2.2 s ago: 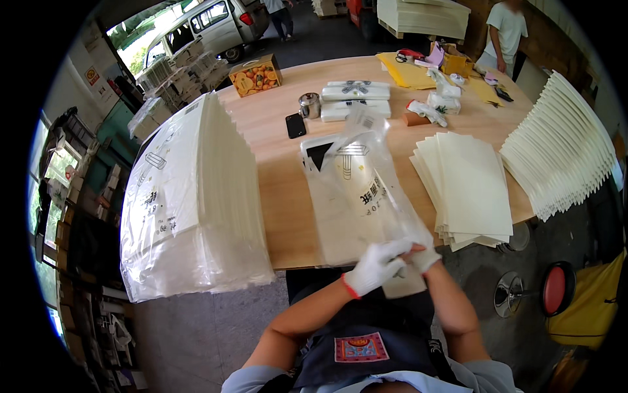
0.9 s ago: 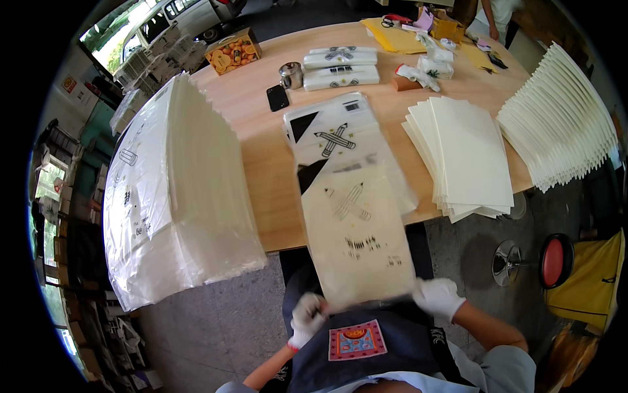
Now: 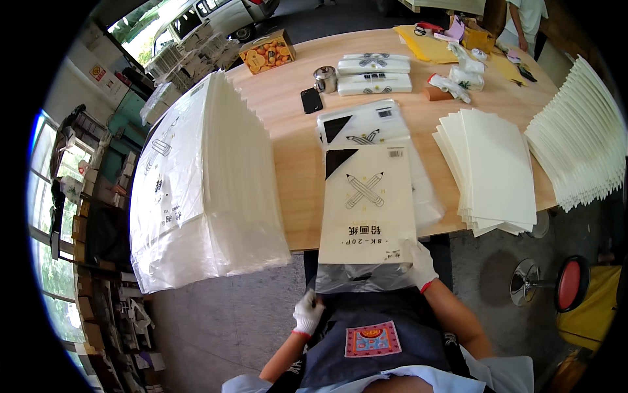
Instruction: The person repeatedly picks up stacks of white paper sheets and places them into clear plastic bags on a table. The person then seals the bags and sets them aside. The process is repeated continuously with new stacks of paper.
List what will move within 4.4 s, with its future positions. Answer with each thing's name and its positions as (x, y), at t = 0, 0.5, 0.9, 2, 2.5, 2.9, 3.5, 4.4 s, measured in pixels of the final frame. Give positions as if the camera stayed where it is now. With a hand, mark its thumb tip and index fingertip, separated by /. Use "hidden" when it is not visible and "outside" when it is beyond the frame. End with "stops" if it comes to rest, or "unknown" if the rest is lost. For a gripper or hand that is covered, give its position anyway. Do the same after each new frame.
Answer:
clear printed plastic bag: (366, 214) (372, 211) (271, 181) (172, 178) stops
stack of white paper sheets: (366, 204) (373, 202) (269, 170) (174, 167) stops
clear printed plastic bag: (365, 130) (365, 130) (365, 130) (378, 173) (381, 172) (380, 172) (415, 198) (394, 185)
left hand: (315, 294)/(312, 298) (332, 251)/(333, 249) (240, 274)/(233, 269) (391, 217)/(387, 214) (379, 211)/(378, 211) (382, 198)/(382, 200) (442, 257)/(461, 255) (444, 216)/(446, 209)
right hand: (409, 241)/(403, 239) (418, 280)/(418, 284) (355, 209)/(341, 200) (387, 279)/(394, 276) (395, 229)/(391, 234) (391, 209)/(384, 213) (392, 202)/(394, 199) (472, 218)/(477, 217)

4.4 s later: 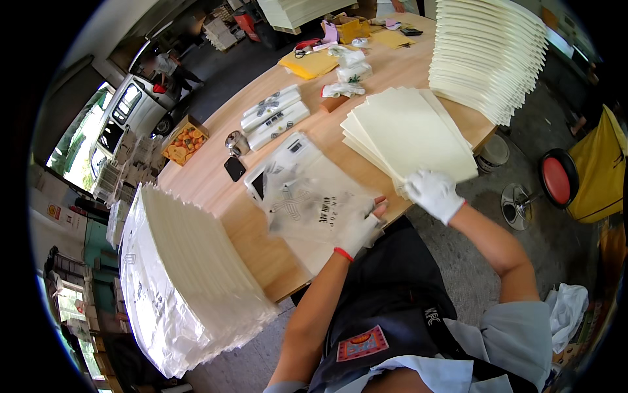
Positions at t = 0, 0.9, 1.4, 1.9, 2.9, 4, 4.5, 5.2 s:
clear printed plastic bag: (319, 208) (301, 214) (299, 217) (310, 214) (323, 240) (148, 287) (146, 280) (146, 280)
stack of white paper sheets: (414, 136) (366, 206) (357, 232) (334, 233) (322, 232) (143, 273) stops
clear printed plastic bag: (283, 162) (283, 162) (283, 162) (283, 162) (283, 162) (283, 162) (283, 162) (303, 199)
left hand: (380, 207)/(382, 200) (277, 200)/(288, 181) (357, 290)/(359, 275) (360, 249)/(360, 237) (327, 316)/(322, 319) (138, 353)/(147, 353) (330, 261)/(327, 261) (303, 201)/(305, 201)
right hand: (407, 193)/(412, 190) (409, 242)/(413, 230) (370, 227)/(367, 231) (361, 272)/(359, 258) (409, 268)/(418, 268) (167, 275)/(198, 276) (346, 300)/(356, 294) (332, 209)/(337, 220)

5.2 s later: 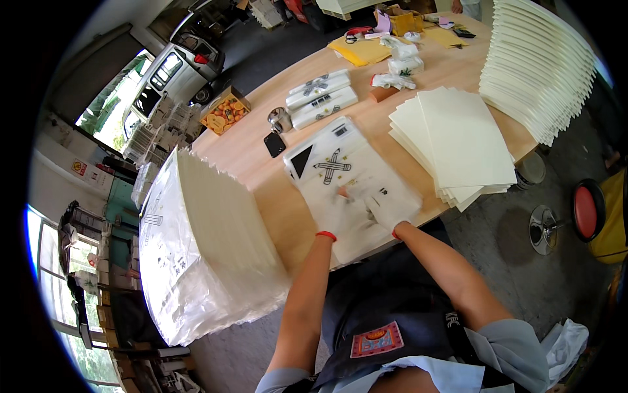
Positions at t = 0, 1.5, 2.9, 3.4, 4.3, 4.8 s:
clear printed plastic bag: (348, 187) (342, 194) (328, 208) (346, 214) (356, 241) (355, 235)
stack of white paper sheets: (465, 138) (424, 206) (379, 215) (377, 241) (366, 246) (367, 243)
left hand: (342, 188)/(344, 188) (389, 217)/(393, 210) (407, 246)/(419, 229) (360, 273)/(358, 269) (355, 296)/(334, 280) (358, 299)/(336, 280)
right hand: (369, 201)/(372, 211) (451, 221)/(453, 211) (372, 231)/(376, 213) (420, 234)/(422, 226) (386, 205)/(389, 189) (370, 166)/(371, 168)

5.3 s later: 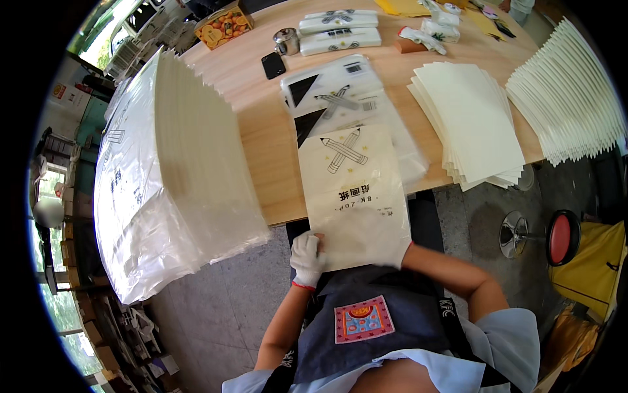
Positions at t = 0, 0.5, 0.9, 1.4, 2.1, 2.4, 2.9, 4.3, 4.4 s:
clear printed plastic bag: (351, 187) (365, 207) (368, 201) (358, 176) (100, 155) (125, 171) stops
stack of white paper sheets: (353, 196) (365, 207) (368, 199) (359, 166) (95, 135) (125, 158) stops
clear printed plastic bag: (334, 93) (334, 93) (334, 93) (334, 93) (334, 93) (334, 93) (355, 130) (421, 169) (424, 166)
left hand: (319, 247)/(320, 239) (324, 288)/(323, 288) (337, 285)/(334, 286) (312, 235)/(308, 235) (69, 259)/(73, 253) (170, 263)/(163, 254) (369, 179)/(363, 176) (427, 241)/(447, 235) (425, 239)/(444, 231)
right hand: (356, 243)/(347, 217) (425, 268)/(432, 267) (412, 273)/(418, 273) (426, 212)/(426, 213) (172, 143)/(195, 161) (218, 227)/(237, 211) (374, 245)/(378, 243) (383, 174)/(384, 168) (382, 178)/(383, 172)

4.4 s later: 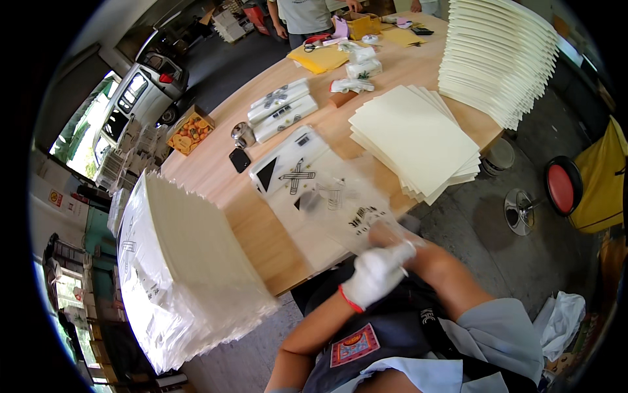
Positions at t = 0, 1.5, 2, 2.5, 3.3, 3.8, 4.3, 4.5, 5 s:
clear printed plastic bag: (351, 208) (317, 197) (319, 192) (315, 215) (328, 259) (317, 239) (321, 231) (328, 229) (287, 233)
stack of white paper sheets: (415, 140) (385, 194) (356, 219) (335, 229) (331, 254) (317, 229) (319, 221) (326, 219) (282, 222)
left hand: (398, 263)/(410, 250) (290, 193)/(297, 171) (368, 280)/(368, 283) (360, 255)/(365, 246) (337, 327)/(336, 329) (291, 325)/(293, 326) (380, 302)/(377, 306) (295, 292)/(295, 290) (291, 291)/(275, 300)
right hand: (351, 227)/(352, 220) (411, 228)/(420, 218) (363, 210)/(359, 208) (368, 267)/(364, 258) (410, 301)/(423, 293) (358, 235)/(355, 232) (360, 224)/(356, 224) (393, 271)/(387, 268) (346, 248)/(336, 250)

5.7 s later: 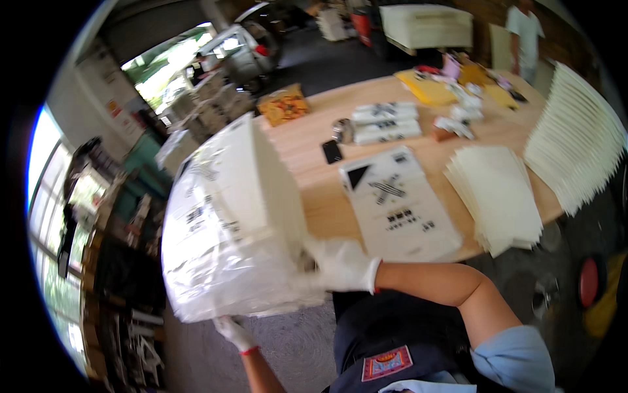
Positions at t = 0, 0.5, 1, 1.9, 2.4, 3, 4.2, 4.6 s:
clear printed plastic bag: (397, 208) (428, 202) (440, 201) (449, 195) (518, 231) (484, 209) (450, 218) (420, 187)
stack of white paper sheets: (498, 195) (498, 195) (498, 195) (498, 195) (498, 195) (501, 193) (464, 235) (427, 240)
left hand: (220, 309)/(225, 308) (403, 258)/(399, 251) (408, 254)/(403, 254) (379, 202)/(378, 194) (468, 300)/(486, 293) (436, 244)/(440, 242) (460, 272)/(461, 239) (405, 219)/(404, 188)
right hand: (295, 278)/(304, 255) (506, 243)/(499, 249) (558, 234)/(553, 227) (427, 246)/(431, 254) (419, 263)/(420, 257) (487, 242)/(494, 233) (473, 248)/(471, 248) (457, 261)/(463, 250)

